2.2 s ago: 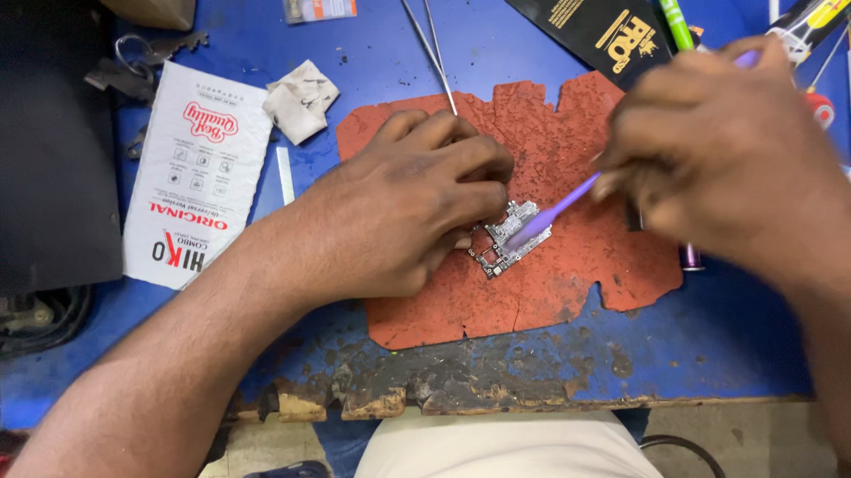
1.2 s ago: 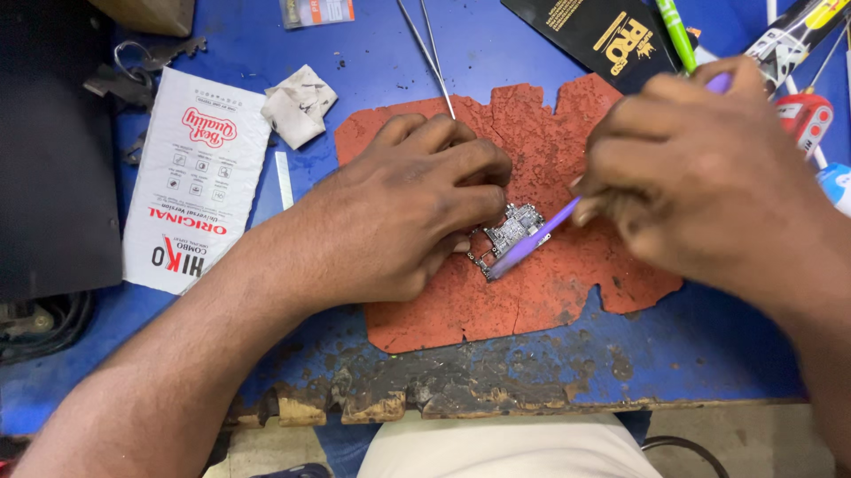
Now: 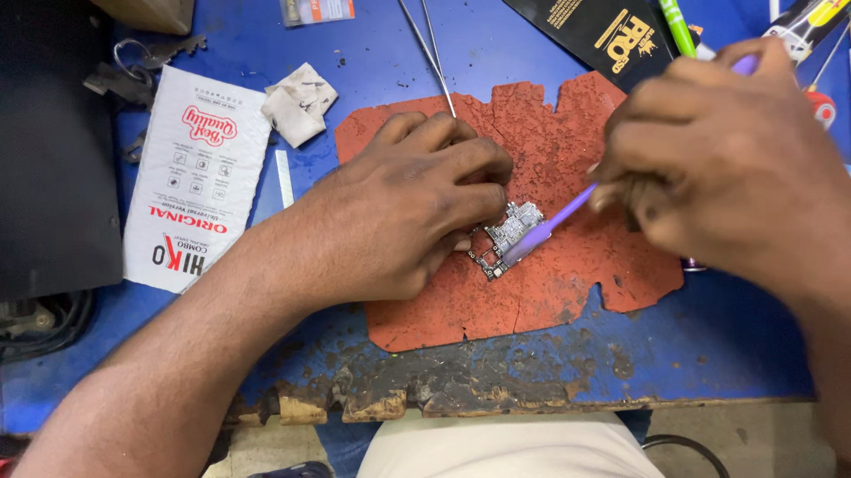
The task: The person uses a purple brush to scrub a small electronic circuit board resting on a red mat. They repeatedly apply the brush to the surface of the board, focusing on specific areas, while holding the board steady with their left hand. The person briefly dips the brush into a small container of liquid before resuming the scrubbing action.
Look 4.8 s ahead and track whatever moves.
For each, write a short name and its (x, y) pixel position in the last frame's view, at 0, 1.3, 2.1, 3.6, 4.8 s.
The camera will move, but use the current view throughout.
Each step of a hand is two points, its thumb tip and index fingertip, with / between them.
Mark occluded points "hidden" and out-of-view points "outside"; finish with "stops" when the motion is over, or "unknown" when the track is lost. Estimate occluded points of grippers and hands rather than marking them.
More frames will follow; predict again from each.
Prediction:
purple toothbrush: (588, 194) (602, 167) (581, 182) (611, 157) (603, 178)
right hand: (624, 184)/(631, 180) (621, 160)/(635, 159) (614, 171)/(621, 166) (630, 150)/(642, 146) (621, 173)/(637, 166)

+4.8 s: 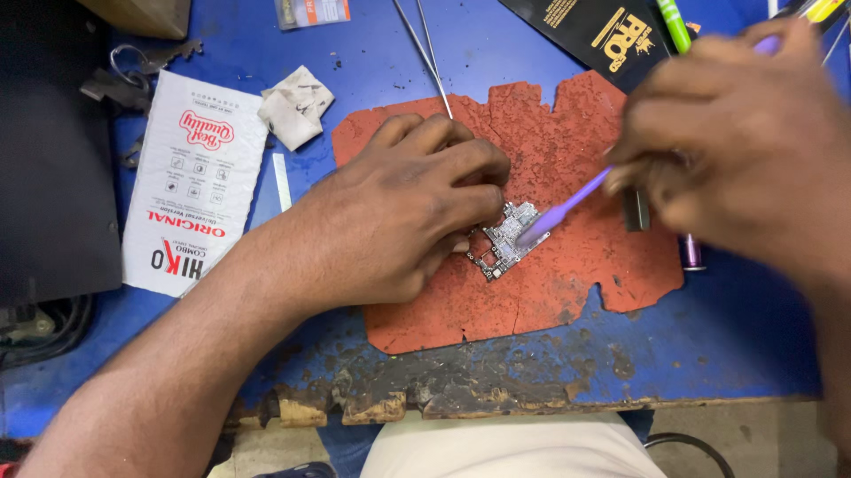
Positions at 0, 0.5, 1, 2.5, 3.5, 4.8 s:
purple toothbrush: (601, 178) (570, 209) (602, 177) (559, 194) (578, 171) (598, 173)
right hand: (618, 173)/(635, 166) (605, 199)/(610, 192) (615, 179)/(619, 171) (584, 187)/(596, 180) (594, 172)/(609, 157) (611, 176)/(631, 161)

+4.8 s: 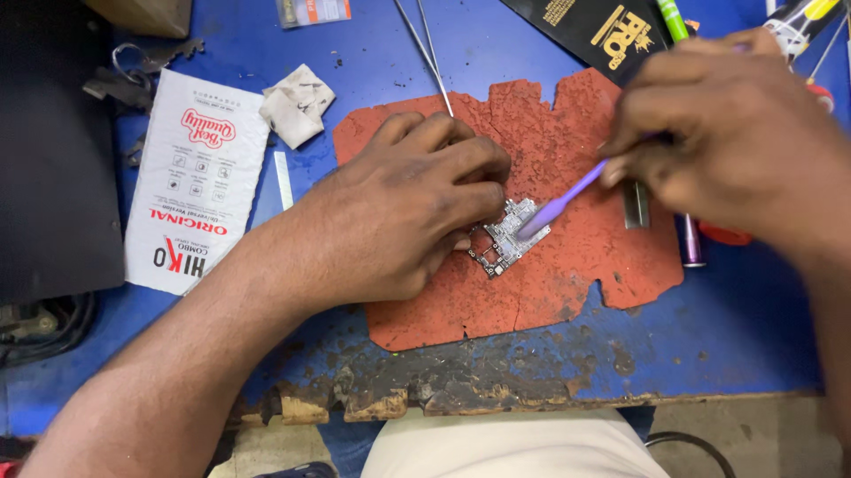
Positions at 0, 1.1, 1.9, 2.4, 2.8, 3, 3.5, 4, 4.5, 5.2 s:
purple toothbrush: (598, 170) (572, 196) (588, 189) (594, 184) (573, 197) (602, 163) (576, 174) (553, 191) (596, 155) (597, 154)
left hand: (456, 243)/(489, 213) (457, 240)/(488, 214) (458, 247)/(489, 215) (460, 244)/(487, 218) (457, 243)/(487, 215) (456, 247)/(487, 216) (456, 243)/(495, 198) (453, 230)/(517, 163) (443, 236)/(509, 154) (454, 231)/(512, 155)
right hand: (611, 173)/(632, 158) (599, 197)/(604, 189) (619, 183)/(625, 173) (618, 183)/(625, 177) (612, 189)/(616, 178) (610, 173)/(624, 151) (590, 175)/(609, 158) (579, 183)/(592, 178) (599, 164)/(619, 144) (597, 163)/(614, 148)

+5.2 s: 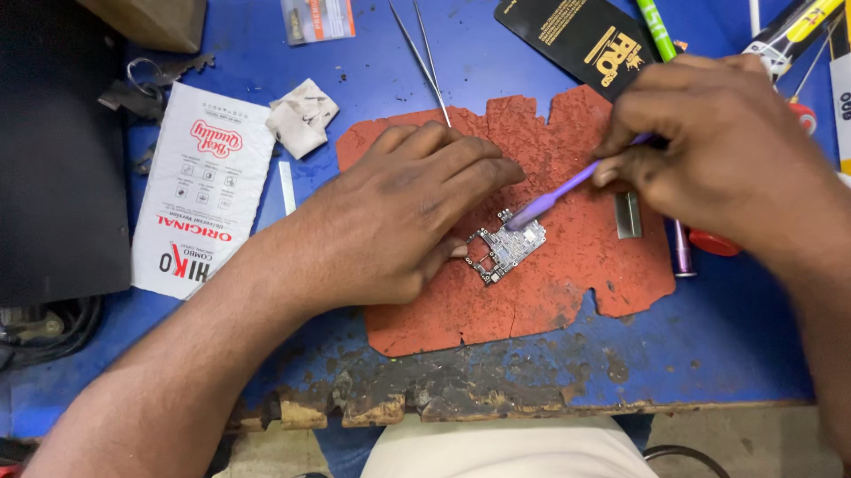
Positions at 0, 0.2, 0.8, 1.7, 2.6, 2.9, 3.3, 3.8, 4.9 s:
purple toothbrush: (592, 169) (560, 196) (556, 212) (573, 204) (585, 177) (584, 176) (554, 195) (581, 176) (552, 207)
left hand: (453, 242)/(509, 169) (453, 250)/(507, 170) (447, 244)/(508, 173) (450, 235)/(511, 179) (449, 240)/(506, 177) (451, 237)/(506, 177) (452, 247)/(506, 177) (456, 252)/(509, 175) (457, 251)/(491, 207)
right hand: (591, 176)/(607, 162) (583, 193)/(592, 187) (594, 202)/(593, 198) (586, 209)/(596, 200) (591, 176)/(605, 164) (586, 181)/(598, 173) (583, 190)/(590, 187) (589, 183)/(606, 167) (575, 201)/(587, 192)

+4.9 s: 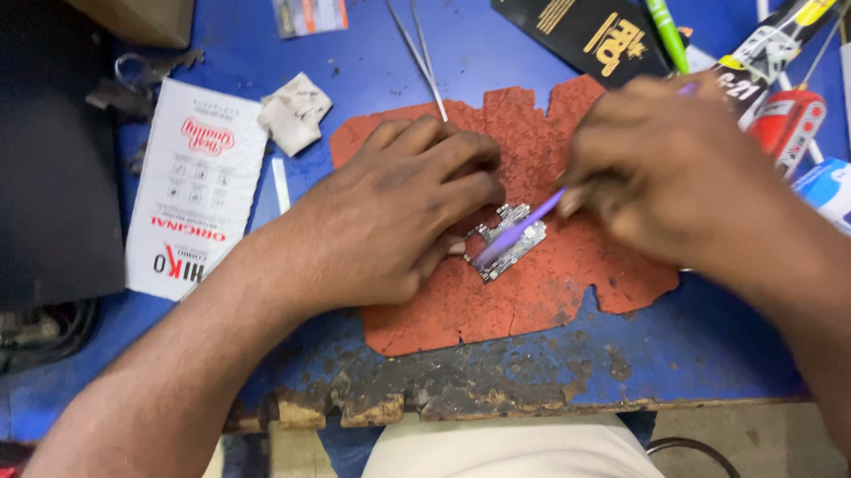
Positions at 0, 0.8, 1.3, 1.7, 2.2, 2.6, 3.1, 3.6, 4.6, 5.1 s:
purple toothbrush: (556, 199) (584, 190) (560, 208) (570, 195) (562, 188) (554, 194) (588, 169) (582, 184) (595, 165) (545, 199)
left hand: (458, 245)/(493, 199) (457, 246)/(490, 220) (455, 248)/(491, 220) (459, 248)/(492, 218) (456, 242)/(483, 211) (457, 239)/(479, 215) stops
right hand: (579, 192)/(593, 183) (600, 194)/(606, 175) (589, 209)/(596, 195) (593, 187)/(599, 172) (579, 193)/(594, 180) (579, 192)/(592, 178) (593, 185)/(605, 166) (598, 187)/(605, 169) (593, 179)/(614, 158) (578, 194)/(585, 183)

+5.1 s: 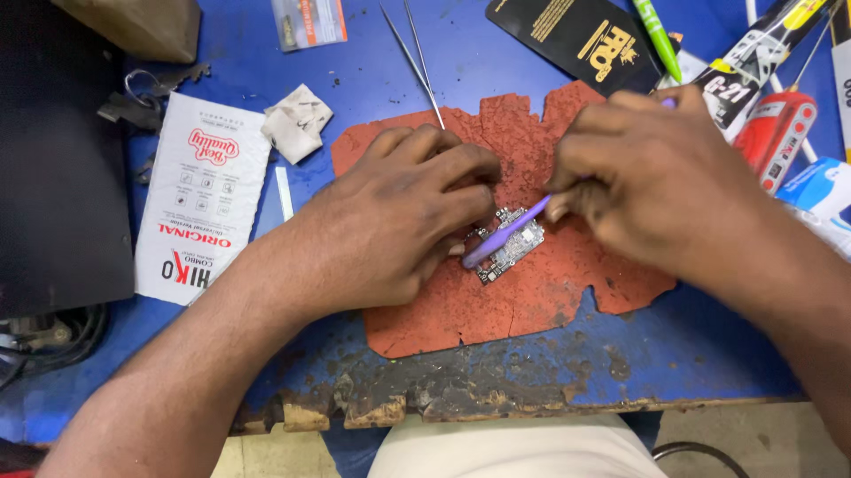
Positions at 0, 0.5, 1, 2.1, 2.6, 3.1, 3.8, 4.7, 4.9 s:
purple toothbrush: (544, 203) (586, 179) (555, 216) (597, 180) (559, 199) (593, 171) (579, 172) (569, 182) (557, 203)
right hand: (576, 198)/(582, 186) (584, 187)/(600, 167) (586, 216)/(586, 205) (606, 183)/(619, 164) (581, 194)/(594, 183) (588, 183)/(610, 160) (580, 180)/(595, 168) (585, 188)/(598, 171) (577, 202)/(595, 185)

